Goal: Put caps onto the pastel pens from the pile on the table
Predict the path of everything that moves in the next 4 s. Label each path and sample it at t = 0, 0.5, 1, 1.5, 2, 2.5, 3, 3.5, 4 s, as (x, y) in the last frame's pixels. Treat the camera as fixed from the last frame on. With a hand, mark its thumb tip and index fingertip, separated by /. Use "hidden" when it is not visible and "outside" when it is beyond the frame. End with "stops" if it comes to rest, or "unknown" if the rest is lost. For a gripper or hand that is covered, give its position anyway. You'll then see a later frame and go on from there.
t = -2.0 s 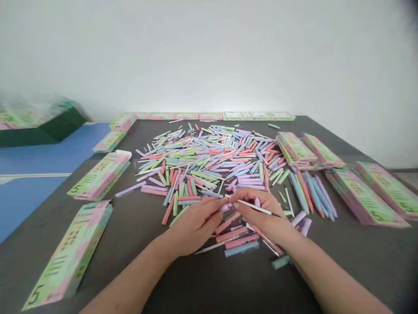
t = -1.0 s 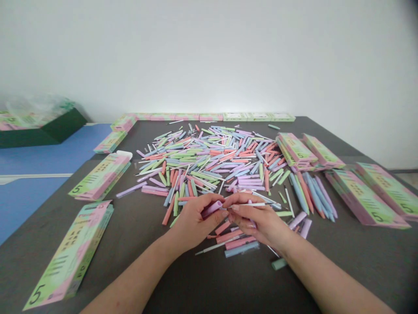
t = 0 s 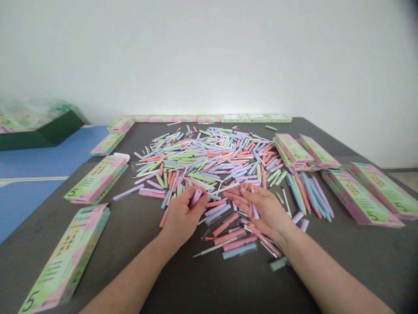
purple pen rear barrel: (195, 199) (196, 200) (194, 201) (194, 202) (198, 206) (203, 206) (208, 208) (217, 210) (219, 211)
purple pen front barrel: (254, 208) (272, 197) (282, 199) (285, 195) (271, 198) (277, 191) (277, 195) (266, 202) (261, 202)
white pen refill: (230, 187) (244, 179) (246, 181) (231, 194) (230, 197) (234, 191) (234, 196) (230, 204) (229, 205)
left hand: (209, 196)/(206, 200) (209, 198)/(207, 203) (208, 198)/(207, 202) (208, 199)/(207, 203) (210, 202)/(210, 204) (217, 208)/(214, 198) (217, 209)/(224, 202) (220, 214)/(225, 203) (222, 215)/(225, 204)
right hand: (237, 189)/(240, 189) (259, 181)/(252, 177) (264, 183)/(257, 177) (264, 186)/(259, 183) (249, 192)/(246, 191) (256, 183)/(253, 183) (253, 190)/(250, 188) (240, 198)/(237, 198) (237, 198)/(237, 201)

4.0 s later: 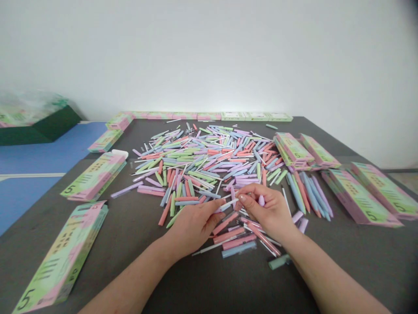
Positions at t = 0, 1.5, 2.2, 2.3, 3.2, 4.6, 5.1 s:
purple pen front barrel: (261, 201) (267, 189) (258, 190) (250, 192) (238, 202) (274, 182) (254, 190)
left hand: (222, 213)/(225, 203) (220, 208)/(221, 215) (221, 209)/(221, 215) (221, 209)/(221, 215) (218, 211)/(223, 205) (218, 205)/(223, 201) (220, 210)/(228, 203)
right hand: (238, 197)/(237, 200) (290, 170)/(275, 186) (277, 175)/(266, 188) (266, 180)/(255, 190) (235, 206)/(235, 203) (275, 167)/(273, 179) (241, 189)/(237, 192)

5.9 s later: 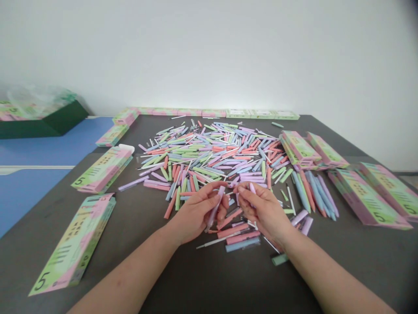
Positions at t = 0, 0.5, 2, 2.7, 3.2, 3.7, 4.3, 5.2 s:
purple pen rear barrel: (216, 208) (219, 197) (235, 198) (245, 194) (250, 207) (230, 243) (228, 242) (237, 251)
purple pen front barrel: (253, 190) (243, 212) (269, 211) (287, 191) (259, 203) (235, 210) (234, 212) (242, 212)
white pen refill: hidden hidden hidden (272, 200) (256, 219) hidden hidden hidden
left hand: (225, 197)/(227, 187) (212, 187)/(211, 187) (218, 193)/(227, 198) (219, 194)/(233, 197) (222, 196)/(226, 190) (220, 193)/(226, 185) (224, 193)/(229, 182) (221, 190)/(223, 195)
right hand: (238, 188)/(238, 195) (225, 210)/(225, 201) (250, 200)/(246, 190) (264, 187)/(260, 186) (247, 194)/(247, 195) (224, 207)/(218, 202) (217, 213)/(219, 212) (223, 209)/(221, 212)

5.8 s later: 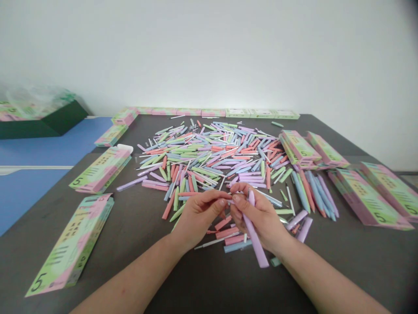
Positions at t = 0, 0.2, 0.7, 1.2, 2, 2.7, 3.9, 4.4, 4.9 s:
purple pen rear barrel: (255, 242) (256, 242) (253, 237) (252, 201) (244, 193) (238, 192) (235, 191) (227, 195) (223, 196)
purple pen front barrel: (251, 199) (251, 199) (250, 198) (269, 185) (275, 192) (267, 192) (260, 200) (254, 198) (250, 202)
white pen refill: (246, 232) (246, 232) hidden hidden hidden (259, 208) (254, 214) (250, 218) (247, 224)
small purple pen plug: (230, 201) (229, 202) (230, 203) (236, 212) (232, 214) (223, 198) (216, 194) (208, 187) (211, 188)
left hand: (227, 202)/(232, 200) (230, 203)/(234, 202) (232, 208)/(235, 203) (235, 214)/(237, 214) (235, 218)/(239, 219) (221, 202)/(224, 199) (217, 197)/(219, 183) (206, 187)/(208, 180) (208, 191)/(215, 183)
right hand: (234, 195)/(233, 192) (234, 196)/(235, 196) (232, 196)/(234, 199) (255, 176)/(254, 187) (265, 175)/(254, 179) (250, 184)/(251, 186) (245, 189)/(242, 189) (238, 196)/(231, 192) (233, 199)/(224, 196)

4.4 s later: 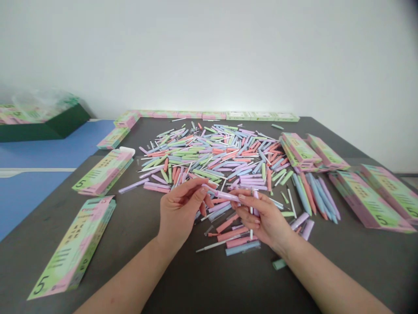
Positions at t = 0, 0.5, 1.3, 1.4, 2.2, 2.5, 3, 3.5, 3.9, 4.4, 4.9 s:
purple pen rear barrel: (229, 197) (225, 198) (224, 198) (223, 199) (225, 205) (225, 209) (222, 210) (222, 210) (223, 210) (221, 204) (223, 208)
purple pen front barrel: (255, 201) (251, 204) (248, 208) (247, 208) (267, 201) (283, 197) (272, 200) (254, 208) (254, 206) (262, 195) (280, 181)
white pen refill: (251, 221) (249, 227) (248, 232) (247, 231) (257, 201) (259, 195) (251, 196) (245, 197) (244, 197) (236, 193) (235, 203)
left hand: (208, 190)/(210, 182) (210, 194)/(217, 185) (224, 208)/(222, 178) (225, 208)/(229, 192) (227, 209)/(233, 206) (231, 214)/(237, 207) (231, 213)/(236, 205) (230, 214)/(239, 194) (230, 213)/(237, 206) (225, 207)/(231, 202) (227, 210)/(234, 206)
right hand: (240, 198)/(233, 194) (235, 202)/(226, 199) (234, 204)/(226, 200) (234, 203)/(225, 199) (269, 175)/(255, 186) (280, 179)/(267, 191) (264, 185)/(251, 194) (243, 193)/(229, 202) (242, 193)/(227, 197) (257, 187)/(250, 188) (295, 166)/(281, 180)

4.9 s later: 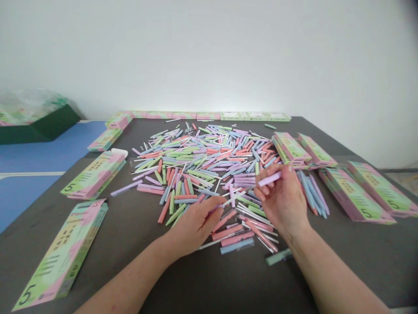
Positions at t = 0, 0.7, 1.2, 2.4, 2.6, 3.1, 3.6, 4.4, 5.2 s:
purple pen front barrel: (270, 179) (242, 195) (237, 198) (240, 202) (240, 203) (238, 204) (250, 193) (282, 224) (291, 235)
white pen refill: (229, 201) (227, 204) hidden hidden hidden hidden (228, 200) (223, 192) (225, 194)
left hand: (220, 209)/(227, 205) (222, 212)/(227, 205) (224, 213)/(230, 207) (216, 208)/(223, 202) (216, 208)/(225, 201) (215, 208)/(223, 201) (217, 207)/(222, 205) (211, 201)/(216, 205) (213, 204)/(218, 208)
right hand: (284, 164)/(271, 178) (246, 186)/(236, 196) (239, 189)/(230, 200) (231, 208)/(229, 202) (229, 209)/(227, 204) (227, 209)/(226, 204) (237, 200)/(239, 194) (282, 216)/(277, 219) (282, 221)/(282, 225)

